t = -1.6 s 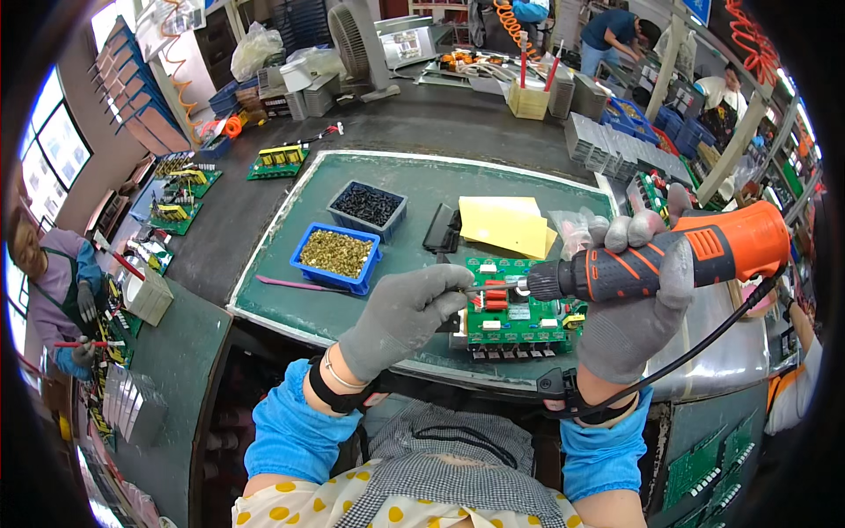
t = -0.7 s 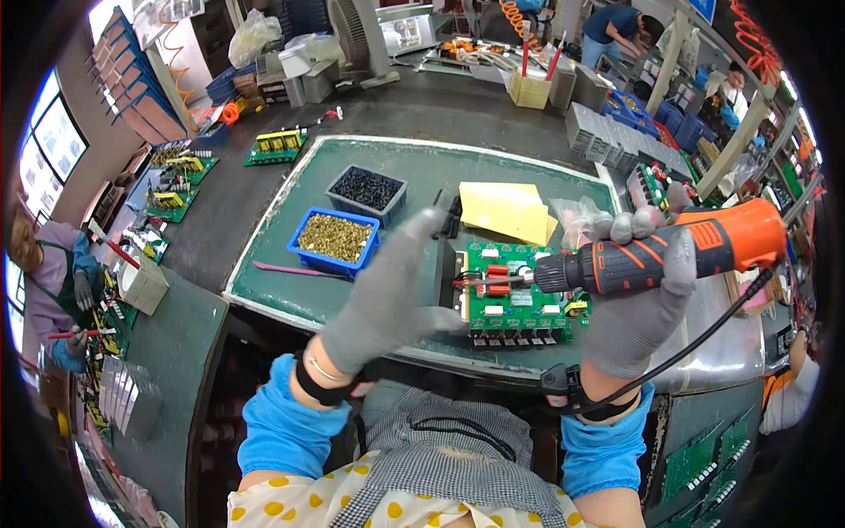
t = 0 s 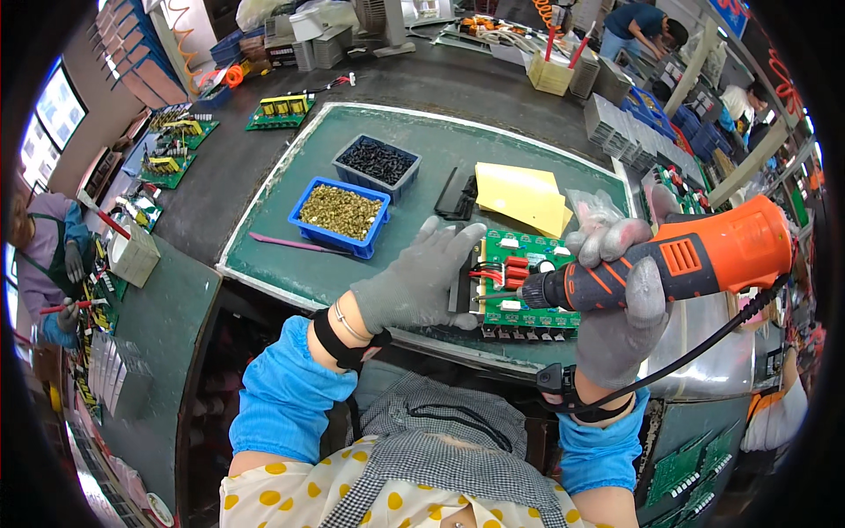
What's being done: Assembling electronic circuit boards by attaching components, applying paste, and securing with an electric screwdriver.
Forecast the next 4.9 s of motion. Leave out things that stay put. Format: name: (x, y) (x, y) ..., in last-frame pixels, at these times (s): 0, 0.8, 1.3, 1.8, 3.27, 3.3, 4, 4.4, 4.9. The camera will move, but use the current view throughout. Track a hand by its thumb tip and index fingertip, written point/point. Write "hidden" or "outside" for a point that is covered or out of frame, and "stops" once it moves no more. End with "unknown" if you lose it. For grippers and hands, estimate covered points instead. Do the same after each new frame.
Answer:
orange and black electric screwdriver: (667, 268) (580, 154) (531, 139) (736, 258) (668, 356) stops
green circuit board assembly with black end plate: (526, 284) (519, 295) (520, 295) (544, 288) (534, 291) (533, 292) (536, 284) (533, 278) (522, 272)
left hand: (472, 323)/(482, 225) (475, 329)/(480, 239) (470, 324)/(483, 241) (473, 323)/(483, 228) (411, 306)/(410, 277) (411, 306)/(410, 277) (414, 301)/(413, 273) (412, 298)/(409, 268) (431, 322)/(429, 295)
right hand: (645, 269)/(651, 186) (478, 231)/(498, 154) (479, 215)/(464, 128) (763, 295)/(721, 170) (566, 341)/(575, 316) (565, 341)/(574, 314) (565, 331)/(574, 300) (562, 325)/(568, 299) (540, 327)/(548, 302)

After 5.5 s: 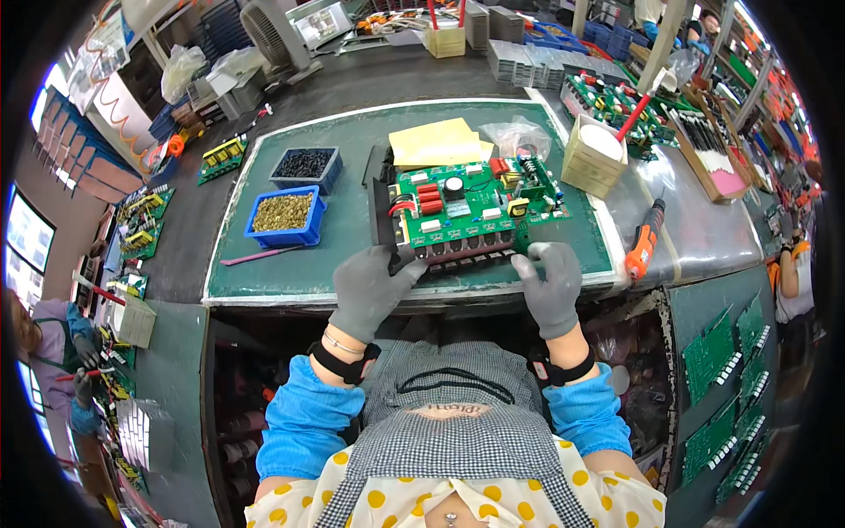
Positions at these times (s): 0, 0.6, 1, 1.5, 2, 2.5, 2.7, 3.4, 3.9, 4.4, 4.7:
green circuit board assembly with black end plate: (467, 209) (467, 208) (467, 208) (470, 208) (468, 208) (466, 207) (467, 205) (468, 205) (454, 198) (472, 200) (489, 214)
left hand: (425, 264)/(399, 261) (421, 263)/(399, 263) (419, 263)/(399, 260) (421, 264)/(398, 257) (412, 271)/(392, 257) (404, 271)/(391, 256) (403, 271)/(392, 255) (401, 272)/(391, 260) (408, 284)/(398, 261) (409, 290)/(396, 268) (411, 294)/(399, 262)
right hand: (517, 254)/(534, 248) (446, 296)/(455, 282) (435, 287)/(447, 276) (497, 259)/(507, 258) (551, 246)/(553, 245) (506, 275)/(498, 271) (507, 268)/(501, 264) (532, 247)/(538, 234) (510, 259)/(510, 227) (490, 251)/(494, 217) (494, 268)/(503, 236)

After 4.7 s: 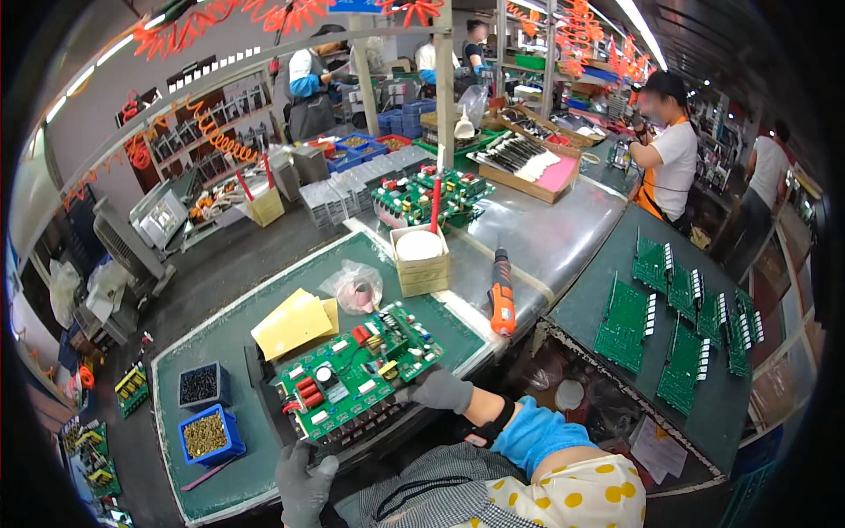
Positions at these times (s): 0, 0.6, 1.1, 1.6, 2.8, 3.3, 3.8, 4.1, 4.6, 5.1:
green circuit board assembly with black end plate: (354, 374) (548, 255) (574, 227) (586, 205) stops
aluminium heat sink block: hidden hidden hidden hidden hidden hidden (314, 201) (312, 203) (313, 201) (293, 251)
left hand: (335, 462)/(313, 440) (348, 450)/(340, 425) (310, 455)/(301, 434) (300, 447)/(292, 431) (308, 438)/(297, 424) (217, 498)/(208, 491) (210, 518)/(207, 520) (199, 510)/(199, 513) (206, 513)/(206, 516) (209, 509)/(199, 508)
right hand: (390, 402)/(382, 372) (546, 285)/(551, 280) (571, 246)/(578, 250) (555, 255)/(563, 252) (568, 201)/(574, 199) (348, 195)/(343, 174) (314, 219)/(329, 194) (308, 227)/(319, 204) (307, 192)/(318, 177) (302, 219)/(301, 197)

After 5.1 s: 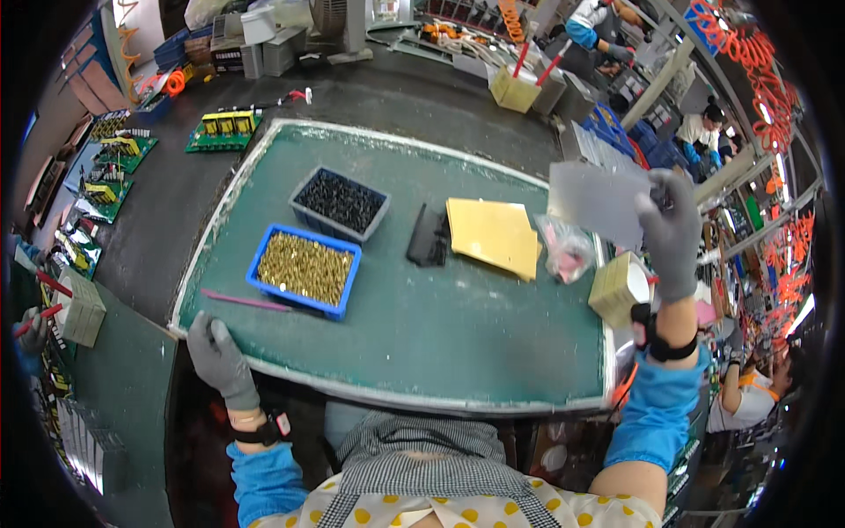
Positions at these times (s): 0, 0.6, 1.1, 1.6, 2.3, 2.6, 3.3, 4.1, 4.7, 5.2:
aluminium heat sink block: (601, 202) (532, 357) (492, 338) (469, 322) (451, 315) (475, 328) (482, 321) (483, 320) (485, 323) (485, 328)
red-handled paste brush: (675, 271) (675, 271) (675, 271) (675, 271) (675, 271) (676, 257) (711, 313) (671, 314) (660, 328) (622, 299)
left hand: (215, 324)/(202, 314) (345, 370)/(344, 350) (462, 385)/(453, 311) (440, 388)/(405, 326) (416, 354)/(406, 300) (441, 358)/(430, 314) (449, 335)/(432, 317) (451, 331)/(430, 318) (452, 336)/(429, 317) (460, 346)/(428, 315)
right hand: (646, 200)/(655, 180) (523, 409)/(570, 364) (514, 444)/(506, 368) (510, 338)/(508, 291) (650, 267)/(661, 253) (645, 263)/(658, 247) (701, 289)/(688, 283) (649, 293)/(650, 287) (637, 324)/(641, 309) (565, 301)/(566, 291)

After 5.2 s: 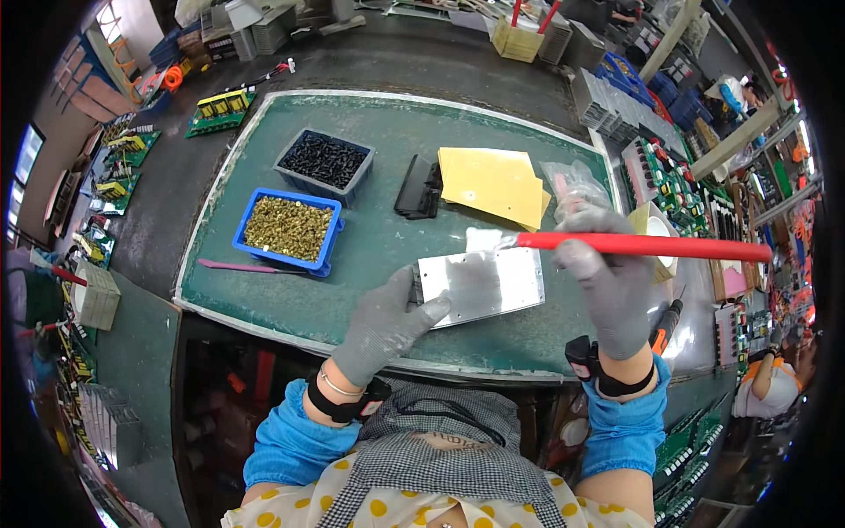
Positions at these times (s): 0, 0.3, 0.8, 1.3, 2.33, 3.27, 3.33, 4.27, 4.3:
red-handled paste brush: (626, 246) (626, 250) (605, 257) (598, 249) (634, 238) (601, 255) (602, 256) (651, 245) (654, 246)
right hand: (558, 250)/(562, 238) (610, 246)/(601, 217) (525, 268)/(530, 257) (510, 264)/(519, 252) (585, 244)/(587, 242) (517, 263)/(526, 252) (522, 261)/(531, 251) (602, 243)/(602, 243) (605, 242)/(605, 243)

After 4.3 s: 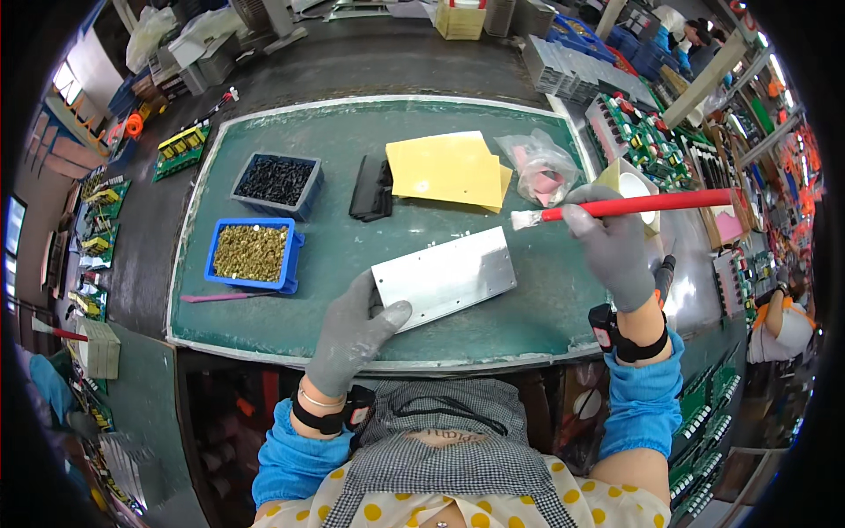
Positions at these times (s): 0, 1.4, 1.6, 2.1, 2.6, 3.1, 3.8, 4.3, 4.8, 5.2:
aluminium heat sink block: (444, 277) (455, 302) (459, 320) (459, 339) stops
red-handled paste brush: (626, 205) (700, 252) (686, 239) (531, 222) (498, 222) (543, 211) (569, 218) (511, 216) (577, 215) (591, 213)
left hand: (407, 306)/(386, 273) (398, 341)/(385, 283) (400, 337)/(396, 299) (398, 351)/(398, 333) stops
right hand: (569, 210)/(570, 210) (681, 226)/(682, 203) (669, 232)/(667, 209) (481, 253)/(482, 260) (450, 267)/(465, 276) (509, 256)/(521, 265) (516, 257)/(519, 268) (455, 278)/(472, 285) (542, 262)/(553, 272) (543, 243)/(547, 256)

